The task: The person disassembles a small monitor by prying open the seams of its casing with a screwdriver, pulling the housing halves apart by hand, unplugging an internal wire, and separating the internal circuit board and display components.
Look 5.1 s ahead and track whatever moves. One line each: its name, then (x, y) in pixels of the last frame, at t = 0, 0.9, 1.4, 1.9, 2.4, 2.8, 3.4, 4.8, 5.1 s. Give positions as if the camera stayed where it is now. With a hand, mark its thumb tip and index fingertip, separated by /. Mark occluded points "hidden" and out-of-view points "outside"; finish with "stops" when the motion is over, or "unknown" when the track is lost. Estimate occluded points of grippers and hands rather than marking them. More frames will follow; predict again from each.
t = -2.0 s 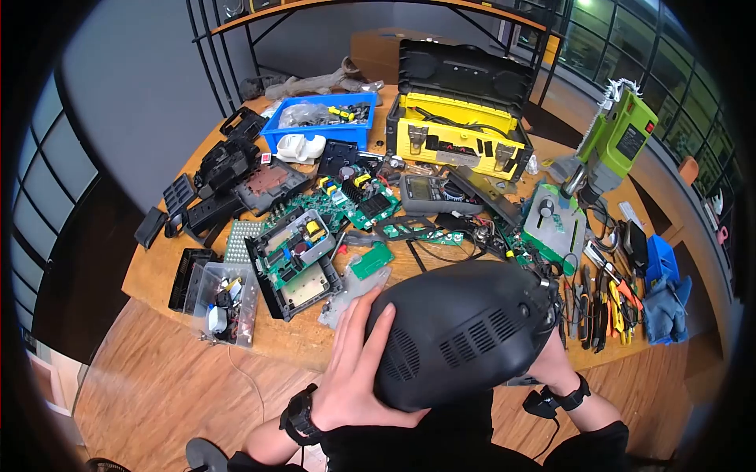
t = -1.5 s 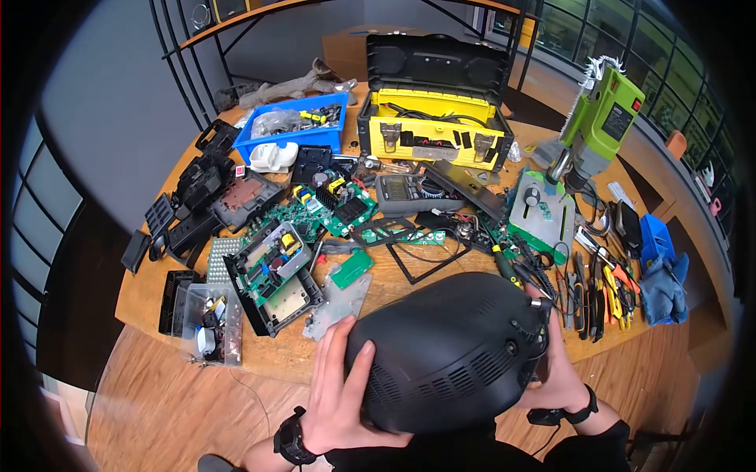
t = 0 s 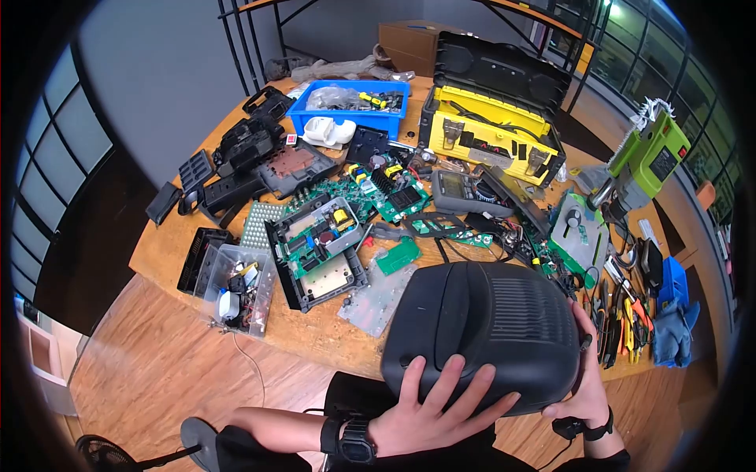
small black CRT monitor: (482, 334) (495, 328) (492, 327) (479, 321) (479, 323) (476, 324) (474, 323) (467, 328) (469, 332)
left hand: (482, 413)/(512, 393) (448, 414)/(413, 321) (440, 401)/(443, 357) (435, 384)/(433, 305) (431, 387)/(445, 296) (428, 389)/(441, 302) (426, 392)/(437, 304) (416, 394)/(445, 372) (411, 392)/(448, 394)
right hand: (540, 417)/(575, 303) (568, 360)/(578, 298) (561, 370)/(584, 291) (526, 387)/(513, 308) (521, 397)/(490, 321) (522, 398)/(492, 325) (521, 398)/(491, 327) (496, 398)/(481, 376) (496, 402)/(488, 391)

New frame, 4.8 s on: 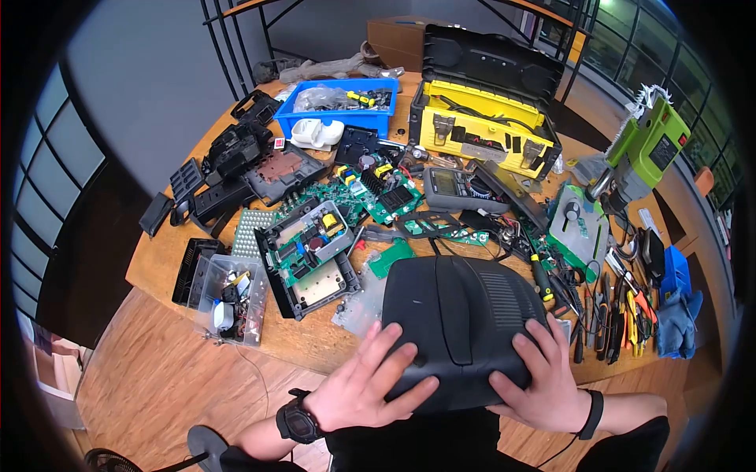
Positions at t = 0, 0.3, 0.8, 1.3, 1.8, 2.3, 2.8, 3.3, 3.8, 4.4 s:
small black CRT monitor: (463, 334) (465, 337) (462, 350) (461, 357) (460, 356) (466, 354) (465, 355) (457, 354) (453, 344) (454, 343)
left hand: (412, 404)/(439, 382) (407, 400)/(444, 403) (400, 400)/(440, 427) (417, 450)/(374, 362) (418, 406)/(404, 313) (411, 343)/(390, 299) (435, 351)/(418, 302) (423, 354)/(403, 296) (419, 385)/(372, 278) (389, 401)/(369, 295)
right hand: (496, 404)/(478, 384) (496, 407)/(486, 397) (495, 411)/(486, 397) (491, 419)/(481, 409) (494, 415)/(478, 409) (505, 416)/(555, 334) (510, 391)/(544, 323) (495, 401)/(543, 322) (479, 411)/(543, 326) (480, 418)/(542, 346)

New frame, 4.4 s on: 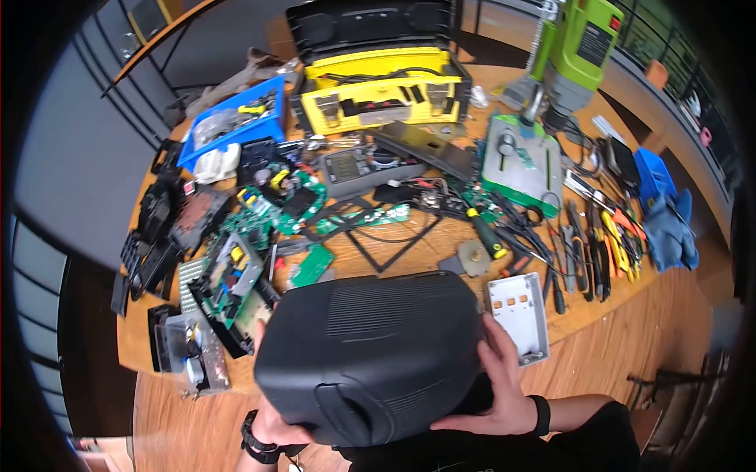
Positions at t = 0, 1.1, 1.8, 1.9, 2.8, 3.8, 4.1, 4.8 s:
small black CRT monitor: (370, 356) (368, 364) (354, 364) (353, 368) (359, 370) (354, 372) (352, 367) (370, 361)
left hand: (316, 430)/(277, 324) (315, 430)/(307, 356) (321, 419)/(288, 338) (328, 427)/(279, 339) (344, 408)/(273, 315) (346, 408)/(275, 312) (335, 395)/(275, 308) (345, 413)/(279, 313)
right hand: (436, 422)/(478, 339) (437, 412)/(494, 286) (369, 442)/(383, 412) (363, 443)/(385, 415) (384, 420)/(410, 399) (381, 430)/(401, 375) (387, 415)/(393, 362) (416, 380)/(463, 256)

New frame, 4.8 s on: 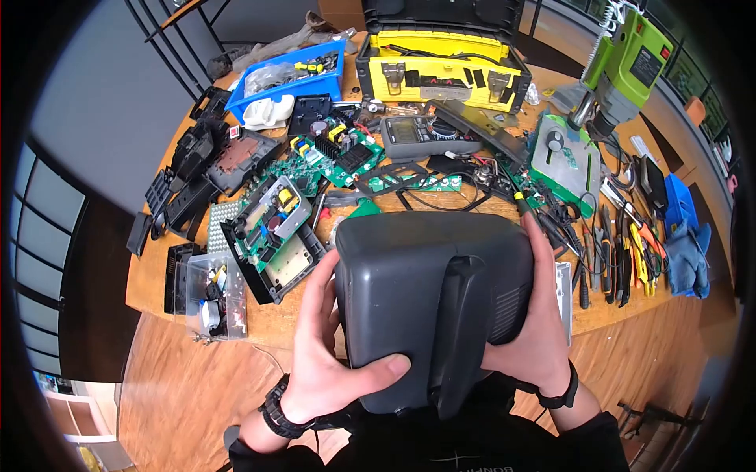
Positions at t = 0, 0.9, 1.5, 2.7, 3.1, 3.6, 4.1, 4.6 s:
small black CRT monitor: (432, 307) (415, 309) (444, 313) (435, 327) (437, 322) (427, 300) (431, 303) (432, 305)
left hand: (400, 361)/(340, 249) (372, 378)/(337, 271) (378, 388)/(346, 243) unknown
right hand: (467, 336)/(531, 217) (439, 358)/(517, 248) (510, 370)/(526, 237) (501, 397)/(461, 271) (506, 383)/(461, 267) (467, 388)/(479, 231) (450, 365)/(475, 222) (451, 375)/(481, 233)

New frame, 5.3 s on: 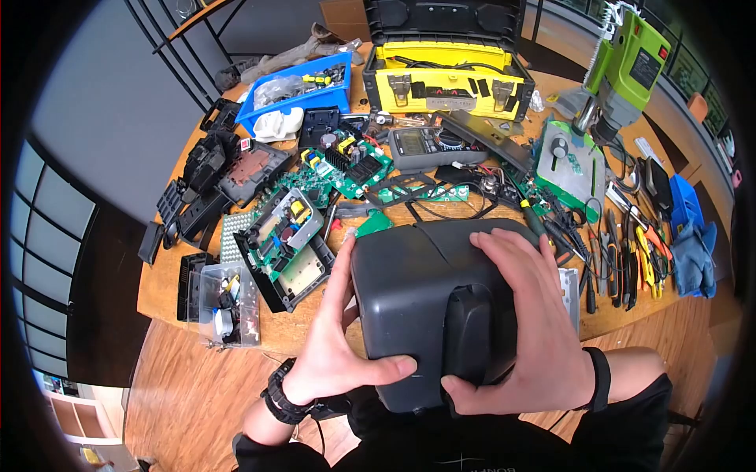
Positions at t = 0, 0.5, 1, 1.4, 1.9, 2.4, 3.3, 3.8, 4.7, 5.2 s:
small black CRT monitor: (442, 312) (434, 288) (424, 277) (424, 279) (427, 283) (443, 267) (489, 260) (489, 256) (485, 247) (489, 247)
left hand: (409, 364)/(353, 238) (384, 281)/(374, 231) (367, 255)/(372, 240) (362, 247)/(381, 247) (383, 289)/(369, 244) (363, 262)/(353, 242) (402, 315)/(392, 240) (408, 317)/(392, 237) (435, 316)/(387, 227) (437, 316)/(386, 228)
right hand: (458, 377)/(486, 242) (469, 300)/(493, 193) (467, 357)/(449, 262) (461, 352)/(458, 285) (453, 354)/(465, 306) (499, 332)/(492, 268) (572, 286)/(555, 214) (575, 289)/(558, 211) unknown

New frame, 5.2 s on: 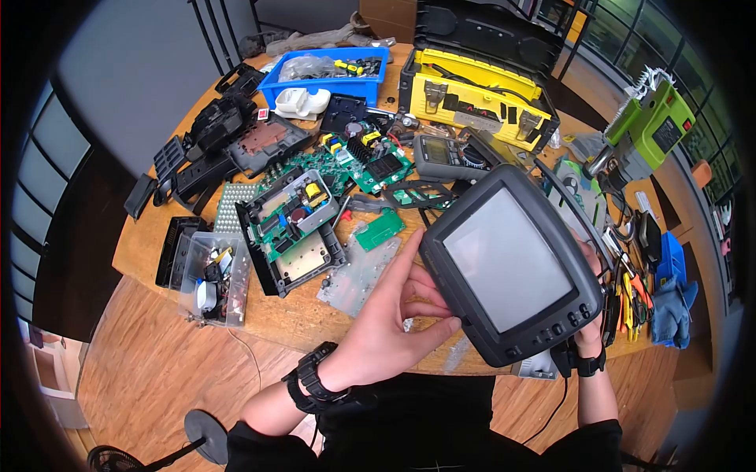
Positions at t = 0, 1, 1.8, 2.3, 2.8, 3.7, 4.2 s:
small black CRT monitor: (512, 265) (503, 274) (488, 275) (496, 291) (497, 298) (448, 295) (485, 296)
left hand: (455, 324)/(418, 229) (470, 307)/(409, 241) (475, 287)/(418, 240) (476, 298)/(404, 231) (479, 322)/(420, 229) (369, 299)/(377, 254) (366, 310)/(379, 228)
right hand: (579, 307)/(571, 241) (559, 324)/(561, 260) (526, 346)/(546, 273) (552, 357)/(554, 296) (541, 308)/(560, 253) (508, 338)/(530, 287) (524, 391)/(568, 306)

